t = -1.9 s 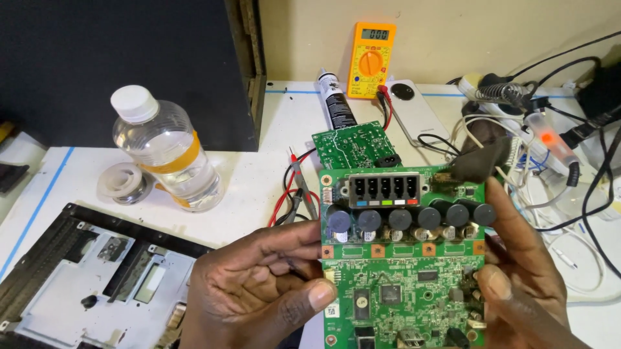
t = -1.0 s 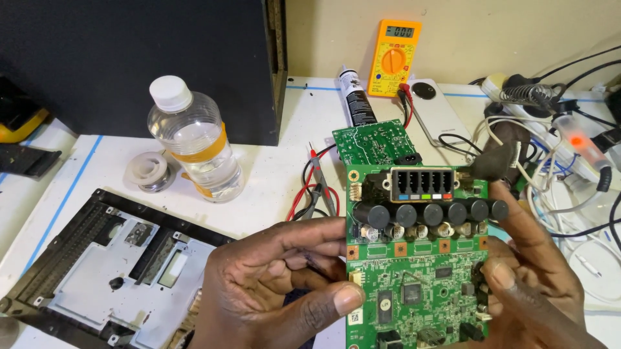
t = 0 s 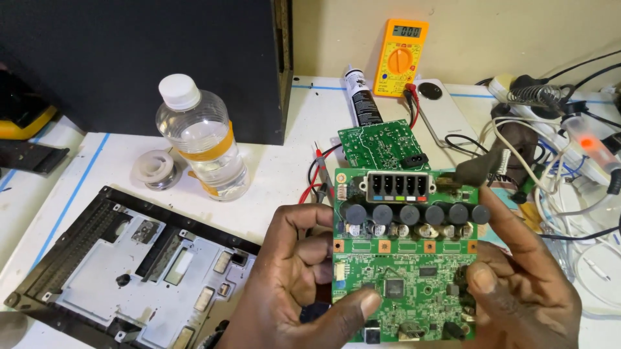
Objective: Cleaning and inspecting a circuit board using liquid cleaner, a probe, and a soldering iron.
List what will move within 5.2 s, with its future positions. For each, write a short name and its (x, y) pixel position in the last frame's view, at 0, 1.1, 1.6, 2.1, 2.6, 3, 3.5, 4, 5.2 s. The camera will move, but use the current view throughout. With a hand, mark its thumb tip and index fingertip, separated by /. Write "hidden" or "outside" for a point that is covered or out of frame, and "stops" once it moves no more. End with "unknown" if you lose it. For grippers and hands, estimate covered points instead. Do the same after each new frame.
green circuit board with black capacitors: (406, 257) (410, 265) (413, 265) (413, 267) (413, 255) (393, 255) (385, 266) (408, 259) (408, 259)
soldering iron with clear handle: (586, 142) (586, 142) (586, 142) (586, 142) (586, 142) (586, 142) (586, 142) (586, 142) outside
left hand: (370, 287)/(340, 223) (377, 303)/(344, 227) (373, 300)/(347, 231) (374, 306)/(345, 233) (371, 284)/(350, 221) (349, 287)/(347, 233) (335, 289)/(353, 240) outside/(392, 299) outside/(486, 338)
right hand: (471, 259)/(496, 196) (484, 265)/(500, 198) (486, 266)/(507, 201) (488, 269)/(509, 202) (476, 251)/(489, 194) (442, 236)/(436, 201) (422, 245)/(423, 220) (614, 170)/outside outside

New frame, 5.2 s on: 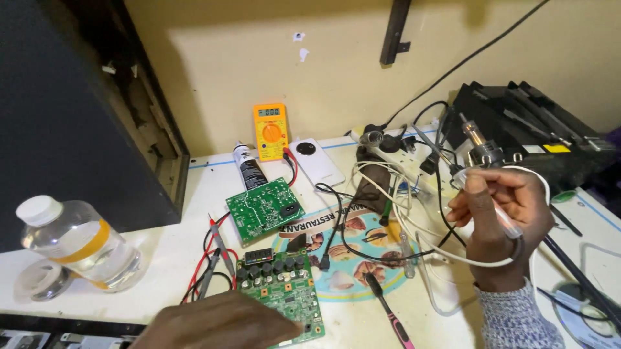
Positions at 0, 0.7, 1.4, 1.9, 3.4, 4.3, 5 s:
soldering iron with clear handle: (480, 194) (497, 186) (610, 199) (525, 187) (419, 239) (403, 236) (436, 209)
sandpaper piece, brown with teal back: (372, 187) (372, 187) (372, 187) (374, 201) (228, 334) (276, 311) (268, 311)
tangled white cable: (393, 199) (404, 212) (381, 204) (310, 270) stops
left hand: outside/(301, 339) (407, 235)/(410, 215) (364, 209)/(359, 179) (368, 180)/(362, 179) (218, 301)/(230, 277) (276, 312)/(288, 279) (269, 313)/(266, 280)
right hand: (473, 176)/(474, 174) (476, 182)/(478, 162) (604, 193)/(577, 178) (577, 181)/(515, 159) (424, 248)/(418, 229) (390, 257)/(389, 248) (436, 218)/(436, 201)

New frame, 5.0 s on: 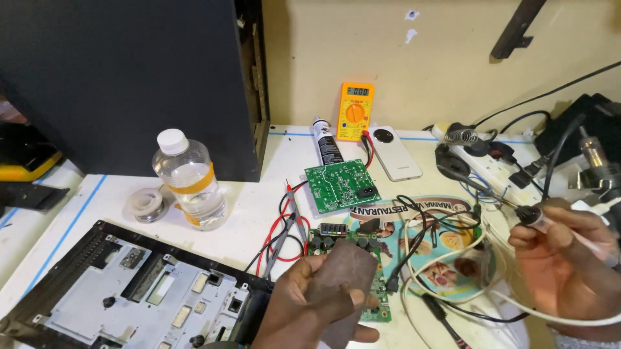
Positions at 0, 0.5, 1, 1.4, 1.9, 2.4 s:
soldering iron with clear handle: (548, 225) (491, 235) (475, 263) (434, 272) (455, 249) (476, 239)
sandpaper piece, brown with teal back: (342, 286) (324, 259) (332, 264) (327, 262) (325, 257) (334, 256)
left hand: (358, 287)/(343, 256) (340, 279)/(339, 243) (343, 294)/(352, 254) (344, 293)/(347, 251) (339, 286)/(342, 241) (338, 295)/(354, 246)
right hand: (549, 234)/(549, 216) (509, 232)/(491, 229) (475, 269)/(460, 251) (457, 276)/(421, 259) (464, 235)/(445, 237) (473, 253)/(459, 237)

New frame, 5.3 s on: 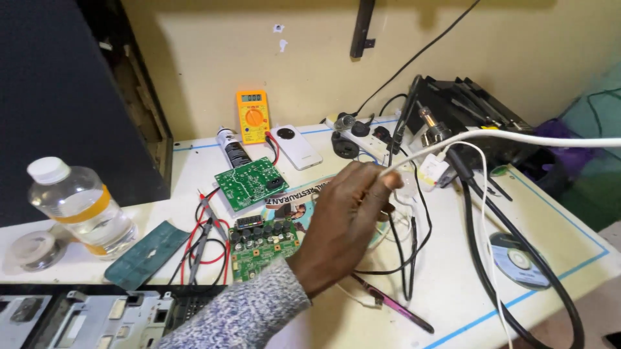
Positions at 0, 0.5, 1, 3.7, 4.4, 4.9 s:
soldering iron with clear handle: hidden hidden (354, 144) (319, 194) (334, 224) (327, 228)
solder wire spool: (37, 250) (37, 250) (5, 271) hidden (222, 273) (229, 277)
left hand: (390, 178)/(398, 193) (405, 312)/(394, 286) outside/(1, 257) unknown

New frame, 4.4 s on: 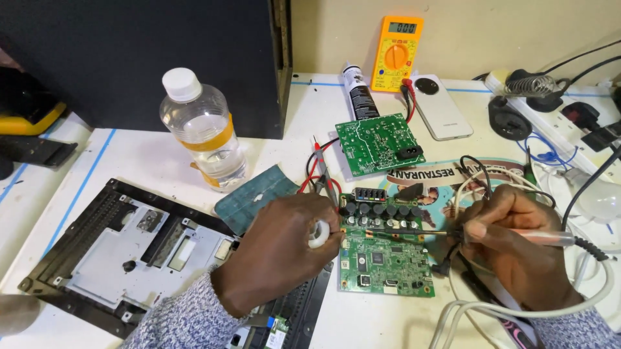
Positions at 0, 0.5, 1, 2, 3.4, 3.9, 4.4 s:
soldering iron with clear handle: (500, 236) (481, 235) (483, 234) (484, 234) (477, 227) stops
right hand: (473, 228)/(489, 232) (463, 227)/(474, 232) (461, 225)/(473, 231) (461, 224)/(476, 231) (461, 215)/(478, 223) stops

